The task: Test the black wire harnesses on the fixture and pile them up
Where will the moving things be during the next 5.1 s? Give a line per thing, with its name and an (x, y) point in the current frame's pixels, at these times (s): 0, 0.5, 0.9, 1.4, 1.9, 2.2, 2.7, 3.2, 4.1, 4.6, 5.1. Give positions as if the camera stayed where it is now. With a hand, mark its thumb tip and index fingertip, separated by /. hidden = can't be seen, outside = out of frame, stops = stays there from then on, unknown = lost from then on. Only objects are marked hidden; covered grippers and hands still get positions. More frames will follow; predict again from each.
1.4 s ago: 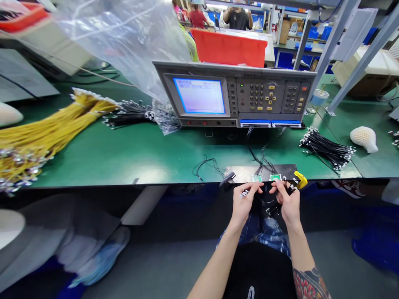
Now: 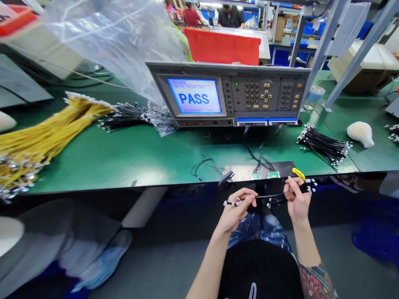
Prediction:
bundle of black wire harnesses: (294, 192) (285, 190) (284, 191) (284, 189) (284, 190) (285, 189) (285, 202) (272, 205) (284, 196) (283, 192) (282, 190)
small bunch of black wire harnesses: (238, 203) (237, 203) (238, 203) (241, 198) (245, 195) (244, 193) (253, 199) (256, 205) (239, 202) (237, 200) (242, 194)
left hand: (257, 195)/(257, 196) (253, 191)/(257, 196) (258, 189)/(261, 195) (259, 183)/(261, 189) (259, 180)/(261, 186) (258, 178)/(261, 184) (270, 205)/(266, 186) (260, 206)/(269, 196) (255, 191)/(255, 197) (253, 187)/(257, 194) (261, 181)/(263, 185)
right hand: (288, 179)/(287, 183) (274, 179)/(274, 185) (273, 179)/(273, 184) (273, 178)/(273, 183) (273, 178)/(273, 182) (275, 177)/(271, 183) (281, 186)/(281, 195) (256, 204)/(255, 204) (286, 178)/(284, 181) (273, 178)/(273, 183) (274, 177)/(271, 183)

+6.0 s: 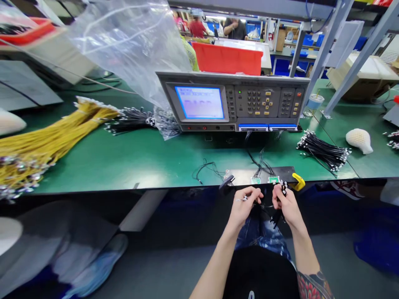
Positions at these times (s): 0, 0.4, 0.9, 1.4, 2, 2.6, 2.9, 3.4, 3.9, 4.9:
bundle of black wire harnesses: (281, 202) (277, 210) (278, 208) (284, 204) (291, 199) (283, 196) (283, 196) (282, 196) (282, 196) (274, 211)
small bunch of black wire harnesses: (246, 199) (256, 208) (258, 208) (249, 207) (235, 206) (241, 206) (243, 205) (244, 199) (244, 198) (255, 210)
left hand: (264, 188)/(264, 198) (266, 205)/(266, 220) (267, 206)/(263, 219) (265, 196)/(265, 203) (253, 193)/(252, 193) (256, 192)/(258, 199) (260, 191)/(262, 194) (258, 185)/(261, 191) (258, 183)/(262, 188) (258, 214)/(262, 223)
right hand: (274, 186)/(273, 199) (261, 215)/(263, 209) (264, 204)/(262, 204) (285, 184)/(285, 188) (293, 181)/(289, 181) (274, 184)/(271, 190) (274, 184)/(271, 190) (274, 183)/(270, 189) (275, 183)/(271, 188) (257, 210)/(256, 210)

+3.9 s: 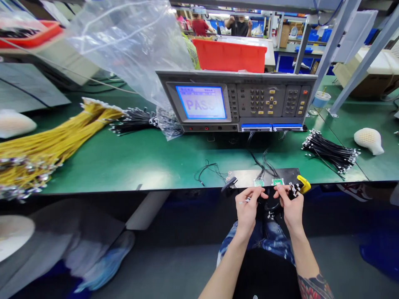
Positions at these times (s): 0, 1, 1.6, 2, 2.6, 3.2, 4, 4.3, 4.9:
bundle of black wire harnesses: (286, 199) (279, 215) (293, 206) (288, 202) (286, 200) (285, 200) (285, 207) (296, 214) (275, 217)
small bunch of black wire harnesses: (247, 200) (258, 212) (247, 213) (237, 209) (246, 205) (247, 200) (246, 201) (251, 210) (258, 213)
left hand: (262, 185)/(265, 190) (261, 217)/(266, 226) (261, 199)/(262, 204) (253, 199)/(254, 198) (263, 192)/(266, 198) (263, 186)/(265, 193) (266, 189)/(264, 198) (248, 189)/(267, 189) (261, 191)/(272, 195)
right hand: (279, 185)/(275, 190) (260, 213)/(259, 214) (293, 186)/(295, 190) (279, 187)/(278, 190) (278, 185)/(276, 191) (277, 185)/(276, 190) (279, 189)/(277, 198) (295, 196)/(292, 204) (261, 209)/(261, 209)

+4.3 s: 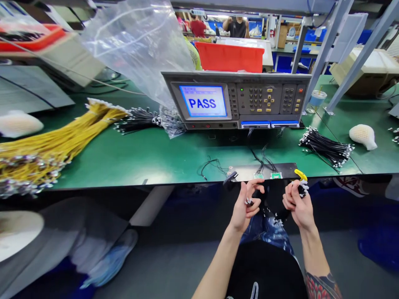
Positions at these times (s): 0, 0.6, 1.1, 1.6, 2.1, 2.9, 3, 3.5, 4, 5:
bundle of black wire harnesses: (292, 203) (273, 207) (289, 198) (298, 194) (286, 199) (285, 191) (284, 191) (283, 191) (282, 192) (280, 205)
small bunch of black wire harnesses: (250, 200) (256, 203) (261, 206) (250, 204) (257, 207) (238, 199) (240, 200) (249, 194) (248, 192) (254, 202)
left hand: (248, 181)/(265, 182) (259, 183)/(270, 188) (279, 211)/(273, 209) (264, 192)/(262, 205) (275, 202)/(275, 207) (254, 187)/(254, 191) (257, 188)/(255, 193) (263, 181)/(265, 188) (261, 181)/(264, 189) (251, 182)/(265, 182)
right hand: (291, 186)/(289, 194) (260, 200)/(260, 201) (280, 187)/(280, 190) (304, 176)/(300, 179) (281, 181)/(278, 184) (276, 178)/(275, 184) (276, 177)/(274, 184) (276, 177)/(274, 182) (276, 178)/(275, 184) (266, 201)/(270, 200)

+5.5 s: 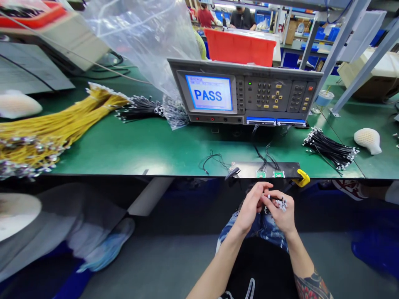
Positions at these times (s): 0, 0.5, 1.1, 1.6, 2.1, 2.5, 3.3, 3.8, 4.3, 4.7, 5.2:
bundle of black wire harnesses: (277, 206) (286, 201) (298, 194) (287, 191) (285, 190) (286, 191) (285, 198) (275, 202) (284, 202) (288, 196) (285, 193)
small bunch of black wire harnesses: (261, 199) (259, 204) (252, 200) (247, 201) (250, 195) (249, 190) (252, 194) (259, 198) (261, 206) (249, 201) (235, 200)
left hand: (265, 184)/(271, 189) (275, 193)/(269, 210) (269, 193)/(265, 197) (266, 193)/(265, 194) (266, 183)/(268, 190) (264, 177)/(266, 183) (269, 183)/(268, 189) (262, 180)/(272, 183) (276, 194)/(271, 205) (266, 193)/(263, 201) (250, 195)/(256, 194)

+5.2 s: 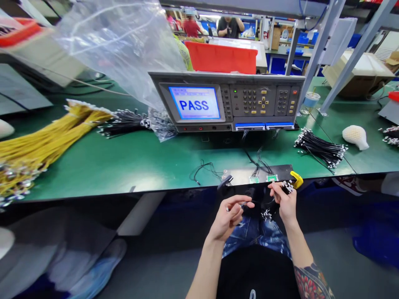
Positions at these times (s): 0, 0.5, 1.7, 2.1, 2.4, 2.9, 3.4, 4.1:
bundle of black wire harnesses: (281, 197) (281, 194) (279, 194) (281, 194) (281, 202) (271, 208) (277, 208) (296, 199)
small bunch of black wire harnesses: (229, 210) (238, 206) (244, 197) (245, 196) (250, 205) (255, 207) (257, 205) (256, 210)
left hand: (244, 203)/(251, 201) (252, 194)/(253, 200) (257, 183)/(260, 188) (257, 181)/(260, 187) (253, 187)/(262, 187) (252, 190)/(264, 185) (267, 195)/(265, 201) (269, 199)/(266, 213)
right hand: (273, 183)/(269, 187) (271, 180)/(270, 187) (271, 180)/(268, 186) (271, 180)/(269, 186) (283, 185)/(281, 195) (255, 208)/(252, 208) (266, 193)/(264, 195) (296, 182)/(292, 185)

